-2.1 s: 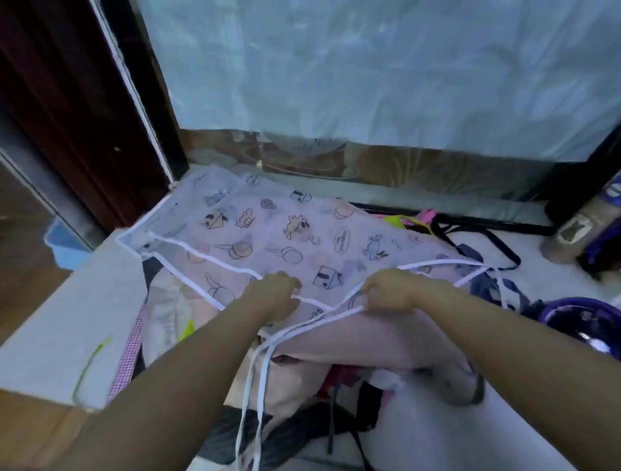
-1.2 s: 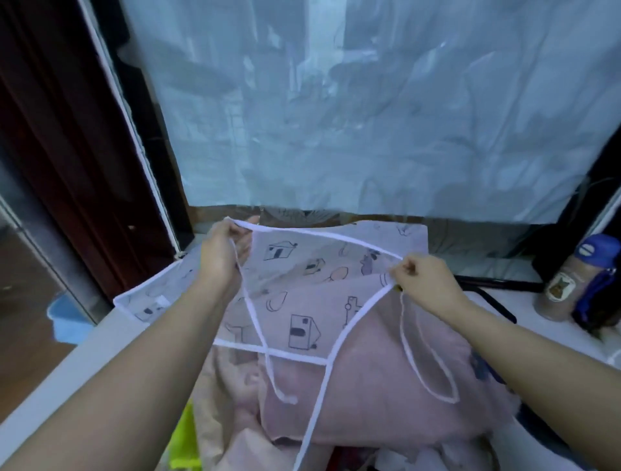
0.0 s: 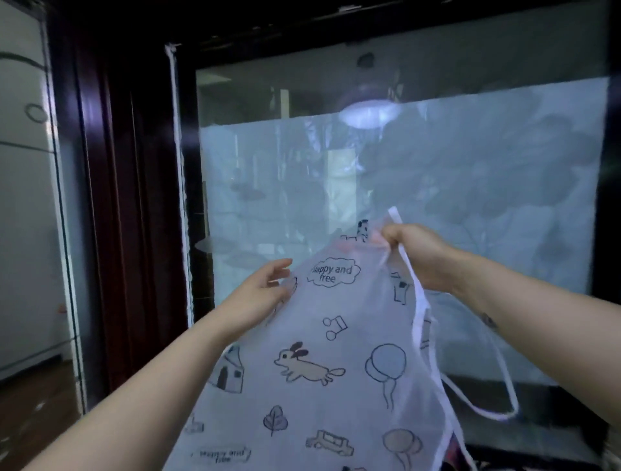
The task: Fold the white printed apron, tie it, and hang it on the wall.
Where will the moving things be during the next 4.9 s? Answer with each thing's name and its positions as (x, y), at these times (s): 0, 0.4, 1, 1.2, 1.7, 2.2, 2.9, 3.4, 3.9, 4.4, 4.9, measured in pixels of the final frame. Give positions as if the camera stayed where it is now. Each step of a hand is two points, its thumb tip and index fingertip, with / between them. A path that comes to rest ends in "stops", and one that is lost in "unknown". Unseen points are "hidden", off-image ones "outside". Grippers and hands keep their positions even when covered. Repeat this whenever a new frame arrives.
white printed apron: (320, 369) (376, 356) (283, 336) (256, 311) (301, 404) (294, 398) (353, 408) (262, 345) (287, 385) (263, 394) (279, 394)
left hand: (297, 289)/(295, 257) (347, 320)/(357, 303) (241, 209)/(231, 220) (213, 150)/(199, 154) (271, 310)/(246, 322) (291, 302)/(266, 312) (334, 408)/(331, 411) (252, 266)/(233, 232) (239, 311)/(214, 312) (220, 300)/(210, 295) (211, 302)/(196, 297)
right hand: (382, 247)/(395, 243) (388, 241)/(405, 239) (385, 231)/(381, 224) (361, 204)/(361, 206) (329, 317)/(335, 276) (309, 307)/(315, 305) (369, 259)/(355, 260) (378, 265)/(385, 258) (400, 244)/(384, 241) (385, 271)/(385, 267) (404, 262)/(394, 267)

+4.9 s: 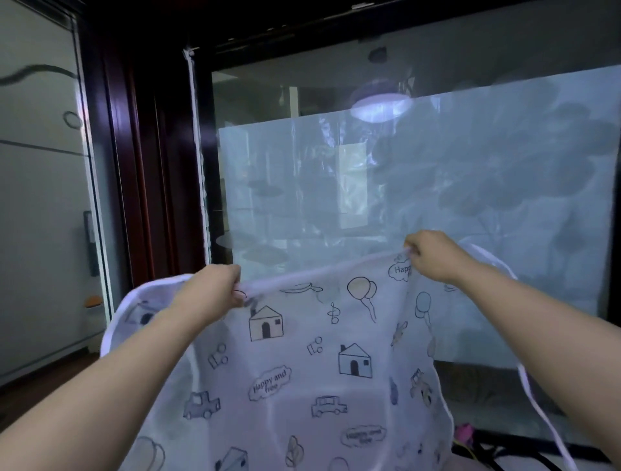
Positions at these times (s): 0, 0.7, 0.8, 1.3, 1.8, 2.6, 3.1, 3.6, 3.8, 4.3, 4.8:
white printed apron: (306, 374) (392, 431) (392, 442) (330, 408) (299, 343) (318, 338) (332, 346) (330, 341) (336, 345) (332, 341) (323, 336)
left hand: (240, 291)/(228, 287) (310, 405)/outside (313, 404)/(343, 462) (203, 279)/(210, 267) (189, 220)/(190, 215) (173, 249)/(169, 259) (215, 299)/(221, 282) (194, 237)/(197, 242) (205, 269)/(202, 258) (169, 254)/(192, 245) (187, 274)/(192, 264)
right hand: (420, 253)/(411, 257) (424, 252)/(408, 248) (426, 254)/(410, 251) (455, 287)/(446, 283) (440, 253)/(439, 256) (444, 250)/(451, 250) (455, 265)/(455, 260) (453, 248)/(458, 259) (442, 249)/(458, 258) (442, 246)/(452, 251) (413, 256)/(420, 263)

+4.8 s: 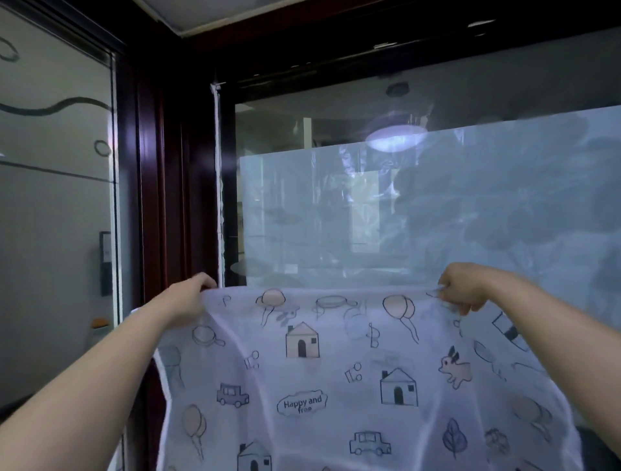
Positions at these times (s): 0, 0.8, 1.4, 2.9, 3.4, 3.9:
white printed apron: (349, 384) (304, 355) outside outside outside outside
left hand: (205, 308)/(211, 297) (174, 338)/(184, 325) outside outside outside outside
right hand: (445, 296)/(454, 304) (432, 325)/(424, 307) outside (325, 470)/(317, 453) outside outside

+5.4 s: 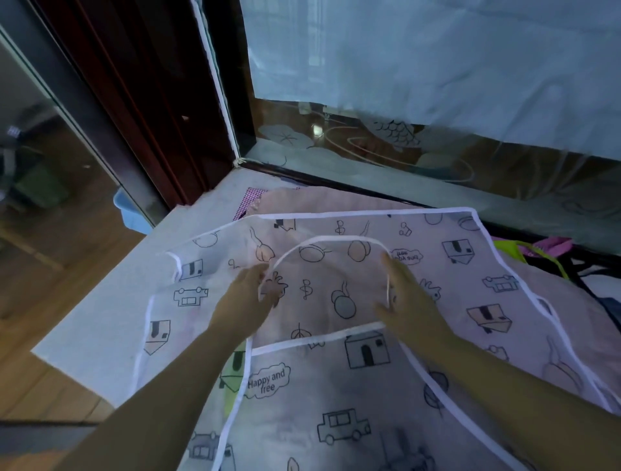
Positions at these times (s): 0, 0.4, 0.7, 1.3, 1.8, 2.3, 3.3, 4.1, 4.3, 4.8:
white printed apron: (330, 350) (337, 353) (341, 310) (337, 279) (340, 294) (345, 324) (348, 369) (360, 358) (363, 356) (340, 372)
left hand: (276, 286)/(269, 267) (245, 205)/(256, 222) (255, 131)/(267, 151) (334, 295)/(327, 257) (328, 300)/(322, 261) (245, 373)/(245, 352) (176, 449)/(176, 434) unknown
right hand: (371, 299)/(381, 248) (400, 269)/(395, 192) (413, 193)/(393, 181) (368, 222)/(360, 187) (343, 334)/(344, 309) (368, 402)/(349, 339) (463, 447)/(485, 464) unknown

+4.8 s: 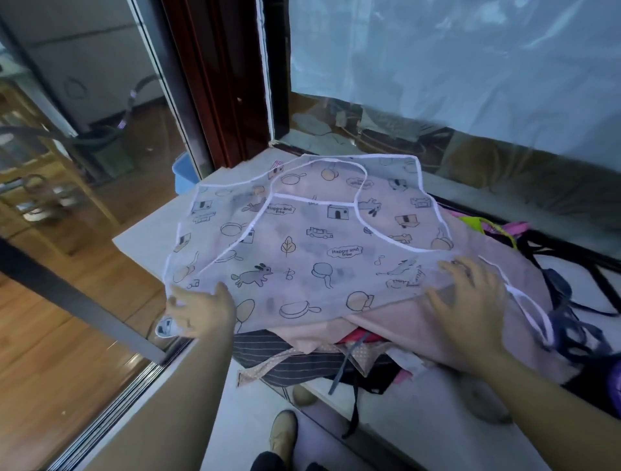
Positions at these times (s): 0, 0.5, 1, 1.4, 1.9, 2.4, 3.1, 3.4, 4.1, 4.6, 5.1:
white printed apron: (310, 243) (318, 244) (330, 245) (359, 258) (352, 251) (375, 253) (380, 250) (383, 252) (374, 258) stops
left hand: (218, 282)/(170, 286) (304, 318)/(327, 275) (299, 308)/(328, 268) (346, 312)/(371, 285) (240, 354)/(273, 312) (223, 314)/(235, 276) (222, 311)/(224, 293) (240, 310)/(242, 307) (311, 339)/(317, 288) (259, 346)/(289, 292) (253, 311)/(275, 303)
right hand: (430, 285)/(442, 272) (481, 281)/(474, 286) (547, 264)/(544, 293) (458, 318)/(443, 283) (427, 303)/(412, 292) (456, 314)/(435, 294) (403, 314)/(386, 286) (408, 318)/(387, 291) (396, 312)/(380, 294) (455, 339)/(433, 314) (448, 310)/(436, 308)

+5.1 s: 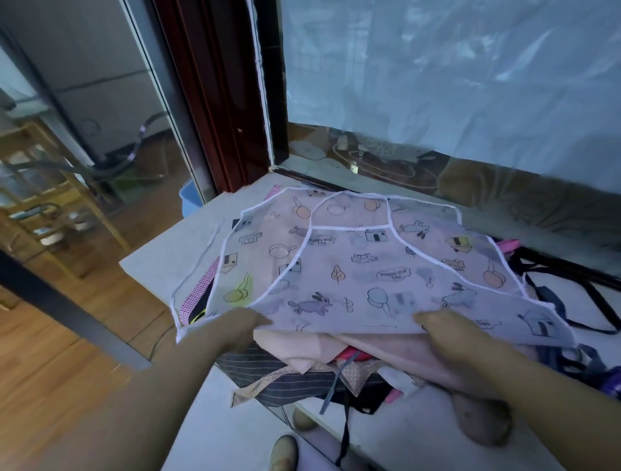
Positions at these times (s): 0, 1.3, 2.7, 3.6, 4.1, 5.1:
white printed apron: (359, 272) (335, 242) (322, 232) (355, 290) (344, 282) (334, 257)
left hand: (244, 328)/(267, 320) (241, 203)/(253, 202) (205, 208)/(208, 203) (264, 360)/(281, 348) (267, 331)/(280, 337) (284, 213)/(290, 209)
right hand: (433, 326)/(423, 324) (396, 212)/(393, 220) (427, 214)/(436, 217) (327, 325)/(331, 299) (331, 321)/(331, 310) (396, 218)/(394, 228)

